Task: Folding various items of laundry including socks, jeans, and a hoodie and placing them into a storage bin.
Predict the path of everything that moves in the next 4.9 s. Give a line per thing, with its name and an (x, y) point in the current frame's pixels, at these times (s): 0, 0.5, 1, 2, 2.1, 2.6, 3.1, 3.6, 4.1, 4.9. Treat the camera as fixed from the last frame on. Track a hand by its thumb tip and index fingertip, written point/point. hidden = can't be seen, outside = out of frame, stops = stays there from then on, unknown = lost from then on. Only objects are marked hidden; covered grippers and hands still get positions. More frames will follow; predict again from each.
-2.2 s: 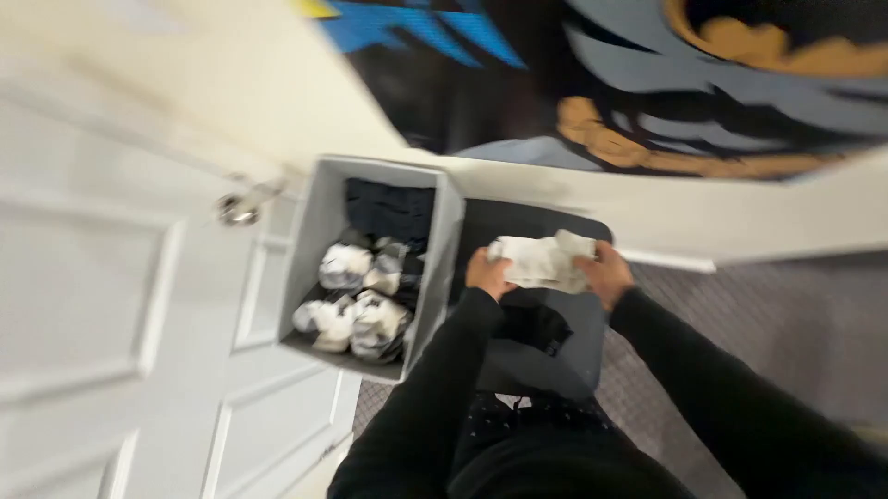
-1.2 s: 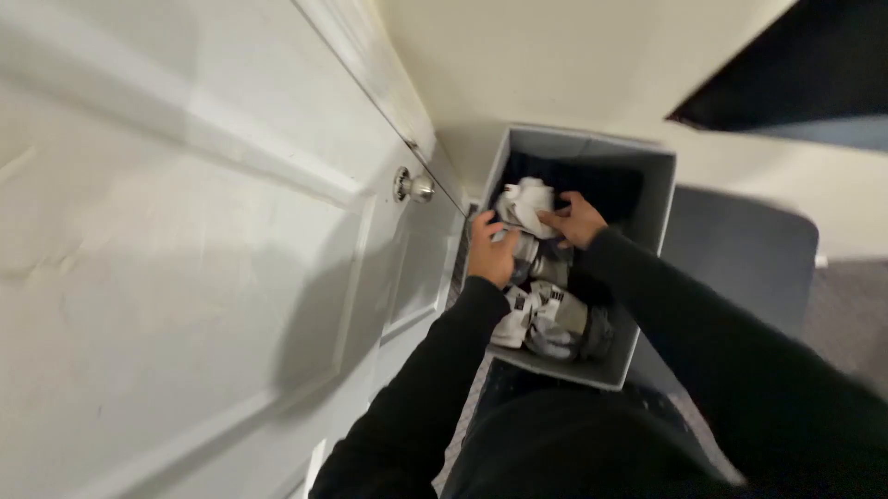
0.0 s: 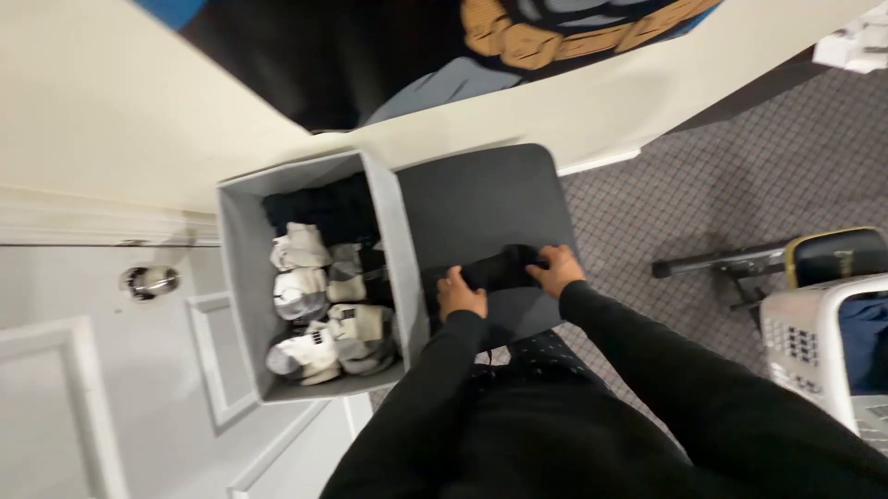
black socks: (502, 268) (484, 238) (339, 232) hidden hidden hidden hidden hidden hidden hidden
navy blue zip-up hoodie: hidden hidden hidden (856, 352) (856, 352) (856, 352) (856, 352) (870, 354) outside outside
left hand: (482, 291)/(463, 272) (488, 239)/(478, 243) (319, 227)/(309, 228) outside (752, 494)/outside (793, 417)/(772, 418) (798, 351)/(787, 330) (826, 342)/(815, 326) outside outside
right hand: (528, 269)/(541, 260) (504, 267)/(491, 245) (492, 292)/(487, 287) (673, 496)/(682, 484) outside outside/(772, 491) (819, 455)/(810, 449) (838, 453)/(823, 446) outside outside

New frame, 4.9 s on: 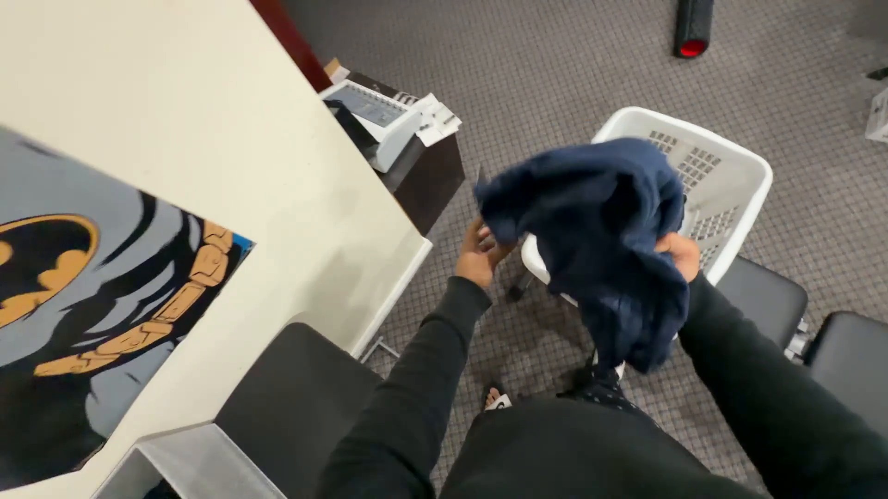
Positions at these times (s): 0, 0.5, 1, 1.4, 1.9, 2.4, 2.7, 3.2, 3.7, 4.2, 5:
navy blue zip-up hoodie: (599, 236) (525, 314) (544, 365) (546, 464) outside outside outside outside outside outside outside
left hand: (514, 240)/(487, 219) (471, 251)/(493, 239) (522, 353)/(513, 340) (502, 427)/(496, 411) outside outside outside outside outside outside outside
right hand: (646, 255)/(630, 231) (561, 321)/(536, 286) (550, 373)/(534, 336) (550, 453)/(535, 424) (565, 465)/(526, 443) (541, 485)/(539, 468) (548, 431)/(541, 427) (506, 391)/(495, 378) (515, 418)/(502, 411) (537, 473)/(531, 467) (494, 484)/(491, 465)

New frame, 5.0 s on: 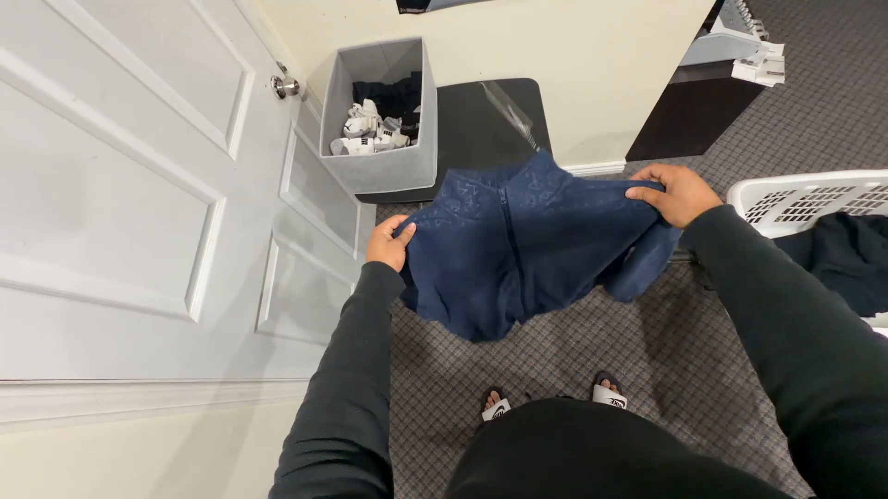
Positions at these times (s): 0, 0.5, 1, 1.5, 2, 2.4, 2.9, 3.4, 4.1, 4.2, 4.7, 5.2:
navy blue zip-up hoodie: (524, 243) (523, 223) (531, 221) (539, 206) (543, 170) (527, 174) (499, 150) (515, 132) (539, 128) (524, 128) (493, 153) (496, 97)
left hand: (415, 220)/(420, 219) (417, 206)/(410, 203) (421, 196)/(416, 198) (481, 163)/(474, 165) (542, 146)/(522, 152) (450, 154)/(451, 159) (451, 113)/(452, 125) (493, 100)/(493, 115) (529, 126)/(520, 115) (512, 106)/(503, 104) (468, 139)/(462, 133) (466, 57)/(442, 40)
right hand: (628, 188)/(631, 185) (626, 172)/(641, 177) (628, 162)/(642, 168) (579, 139)/(579, 159) (546, 170)/(538, 163) (581, 124)/(585, 116) (549, 119)/(535, 126) (504, 83)/(506, 93) (540, 107)/(536, 88) (528, 131)/(537, 100) (521, 158)/(524, 157) (530, 65)/(536, 43)

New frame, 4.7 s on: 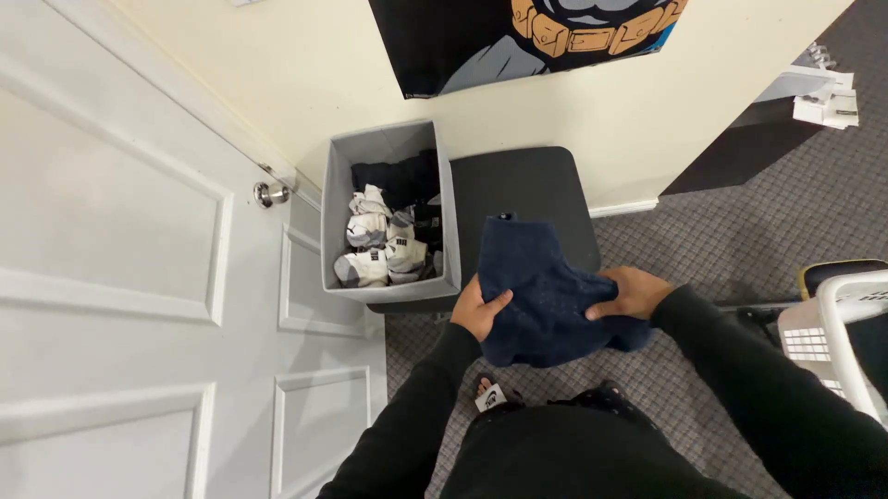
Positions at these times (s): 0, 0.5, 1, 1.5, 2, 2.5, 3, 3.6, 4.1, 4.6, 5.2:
navy blue zip-up hoodie: (545, 298) (539, 215) (528, 220) (529, 227) (528, 230) (537, 251) (550, 247) (533, 221) (526, 215) (531, 211) (530, 241)
left hand: (514, 288)/(503, 271) (497, 166)/(467, 145) (518, 283)/(499, 254) (489, 209)/(463, 195) (487, 204)/(475, 194) (504, 244)/(499, 237) (512, 242)/(500, 206) (481, 167)/(479, 152) (514, 201)/(499, 180) (515, 240)/(502, 220) (510, 312)/(497, 323)
right hand: (582, 308)/(581, 294) (577, 171)/(583, 141) (562, 270)/(554, 233) (540, 200)/(553, 164) (548, 205)/(546, 187) (552, 212)/(550, 209) (595, 208)/(577, 195) (554, 170)/(559, 144) (522, 225)/(523, 194) (585, 215)/(584, 197) (587, 270)/(595, 278)

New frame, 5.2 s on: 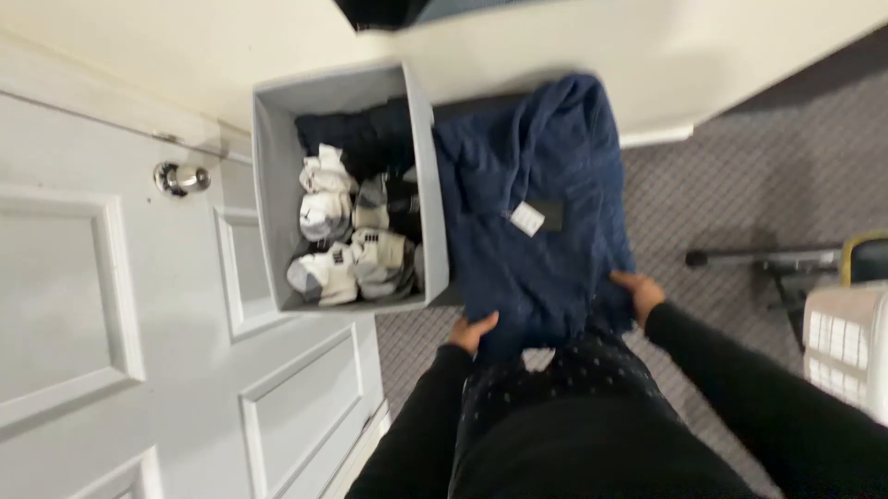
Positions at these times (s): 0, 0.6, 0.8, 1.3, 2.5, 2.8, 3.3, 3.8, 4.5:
navy blue zip-up hoodie: (534, 222) (527, 216) (530, 211) (525, 217) (531, 187) (531, 151) (529, 152) (539, 194) (512, 200)
left hand: (504, 312)/(489, 313) (485, 284)/(467, 274) (484, 287)/(470, 282) (473, 302)/(448, 284) (472, 234)/(473, 227) (465, 165)/(442, 152) (523, 181)/(491, 133) (541, 260)/(498, 237) (541, 259)/(530, 227)
right hand: (602, 271)/(609, 272) (612, 295)/(585, 264) (575, 288)/(548, 277) (601, 279)/(578, 253) (584, 234)/(579, 210) (587, 130)/(619, 102) (540, 178)/(544, 132) (513, 194)/(507, 180) (501, 209)/(493, 178)

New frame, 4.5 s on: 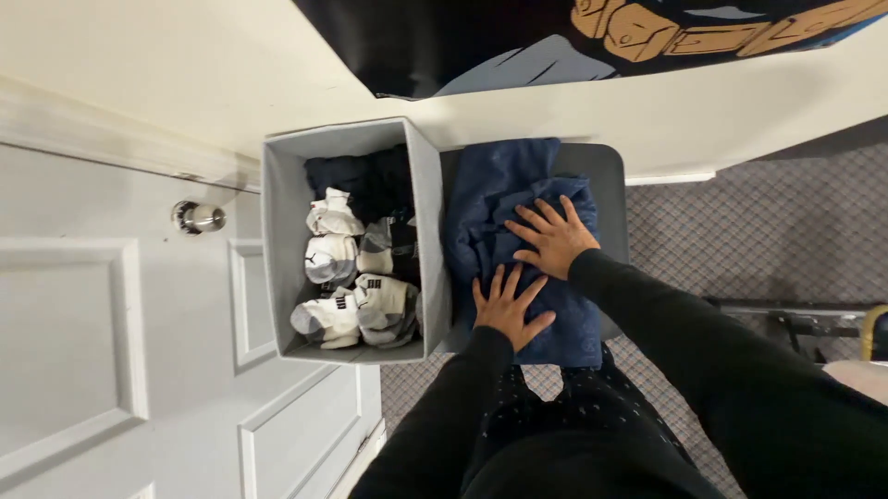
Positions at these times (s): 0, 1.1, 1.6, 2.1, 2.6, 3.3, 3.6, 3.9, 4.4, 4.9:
navy blue zip-up hoodie: (524, 249) (536, 266) (534, 259) (543, 244) (545, 256) (535, 267) (533, 273) (532, 269) (536, 266) (492, 225)
left hand: (551, 314)/(541, 279) (498, 234)/(493, 216) (500, 170)/(475, 171) (515, 194)/(506, 194) (525, 209)/(525, 217) (512, 313)/(525, 308) (543, 280)/(532, 248) (548, 286)/(527, 244) (516, 265)/(466, 271) (482, 289)/(403, 229)
right hand: (512, 258)/(506, 225) (517, 234)/(524, 205) (533, 164)/(572, 142) (563, 198)/(568, 179) (547, 220)/(541, 214) (600, 310)/(569, 288) (553, 293)/(543, 258) (540, 295)/(534, 238) (556, 262)/(597, 229) (520, 235)/(549, 180)

